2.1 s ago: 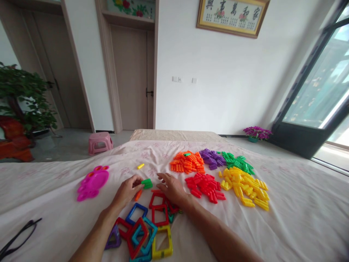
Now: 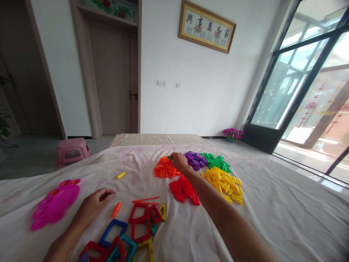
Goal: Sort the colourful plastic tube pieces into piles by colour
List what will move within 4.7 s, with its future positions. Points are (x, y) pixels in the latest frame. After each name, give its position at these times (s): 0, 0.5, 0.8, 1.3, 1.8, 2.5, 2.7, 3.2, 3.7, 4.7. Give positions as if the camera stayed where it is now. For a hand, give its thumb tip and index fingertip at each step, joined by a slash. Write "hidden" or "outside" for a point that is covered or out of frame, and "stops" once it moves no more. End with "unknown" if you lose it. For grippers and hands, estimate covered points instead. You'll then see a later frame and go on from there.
green tube piece: (171, 157) (207, 151) hidden hidden hidden hidden hidden hidden hidden hidden
orange tube piece: (117, 210) (117, 210) (117, 210) (118, 204) (126, 198) (157, 171) hidden hidden hidden hidden
yellow tube piece: (121, 175) (121, 175) (121, 175) (121, 175) (121, 175) (121, 175) (121, 175) (121, 175) (125, 178) (203, 174)
left hand: (113, 194)/(114, 194) (113, 194)/(114, 194) (112, 193)/(114, 193) (118, 207)/(120, 200) (126, 195)/(127, 184) (126, 192)/(127, 186) (124, 191)/(125, 187) (118, 189)/(119, 178) (123, 183)/(125, 181) (113, 204)/(114, 202)
right hand: (172, 159)/(172, 158) (209, 153)/(209, 152) (200, 157)/(199, 151) (152, 193)/(146, 190) (147, 195)/(143, 187) (158, 176)/(158, 171) (169, 171)/(168, 163) (148, 198)/(142, 198) (149, 195)/(144, 195) (201, 174)/(201, 167)

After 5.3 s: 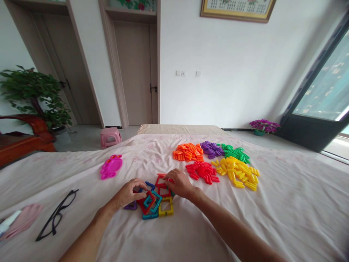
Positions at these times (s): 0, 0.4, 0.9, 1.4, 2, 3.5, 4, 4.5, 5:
red square magnetic tile: (147, 202) (141, 194) (145, 171) (153, 166) stops
red square magnetic tile: (164, 191) (164, 191) (165, 189) (166, 182) (172, 169) (162, 177) (166, 172) (164, 170) (159, 160)
red square magnetic tile: (161, 180) (161, 180) (161, 180) (161, 181) (173, 181) (161, 179) (166, 179) (164, 176) (156, 177)
left hand: (146, 195)/(148, 191) (146, 187)/(147, 189) (145, 168)/(144, 167) (153, 170)/(153, 168) (160, 177)/(161, 176) (160, 175)/(162, 166) (167, 172)/(168, 175) (163, 168)/(165, 172) (142, 169)/(143, 161)
right hand: (165, 182)/(163, 182) (164, 185)/(163, 186) (165, 182)/(165, 184) (169, 175)/(168, 177) (177, 166)/(176, 169) (167, 171)/(167, 174) (171, 169)/(168, 169) (164, 179)/(164, 163) (159, 165)/(161, 157)

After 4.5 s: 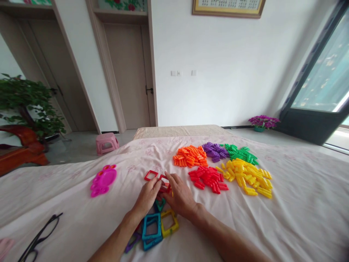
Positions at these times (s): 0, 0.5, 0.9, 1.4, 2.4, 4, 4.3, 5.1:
red square magnetic tile: (164, 181) (158, 169) (149, 174) (154, 171) (152, 173) (144, 169) (145, 168) (138, 167)
red square magnetic tile: (164, 188) (155, 190) stops
left hand: (162, 180)/(165, 184) (138, 180)/(139, 171) (141, 182)/(144, 171) (142, 182)/(145, 172) (145, 181)/(147, 171) unknown
right hand: (164, 193)/(163, 173) (157, 175)/(160, 165) (148, 181)/(152, 174) (153, 179)/(154, 167) (152, 180)/(149, 171) (147, 174)/(148, 164) (147, 173)/(149, 164) (153, 179)/(153, 165)

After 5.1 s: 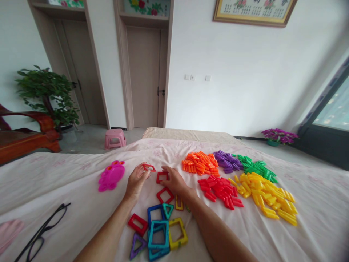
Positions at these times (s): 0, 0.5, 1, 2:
red square magnetic tile: (149, 168) (156, 172) (163, 175) (162, 177)
red square magnetic tile: (165, 196) (165, 196) (165, 196) (162, 181)
left hand: (149, 170)/(146, 163) (156, 178)/(155, 166) (155, 178)/(154, 169) (153, 174)/(154, 171)
right hand: (162, 183)/(162, 168) (156, 181)/(156, 169) (164, 182)/(162, 174) (165, 188)/(162, 177)

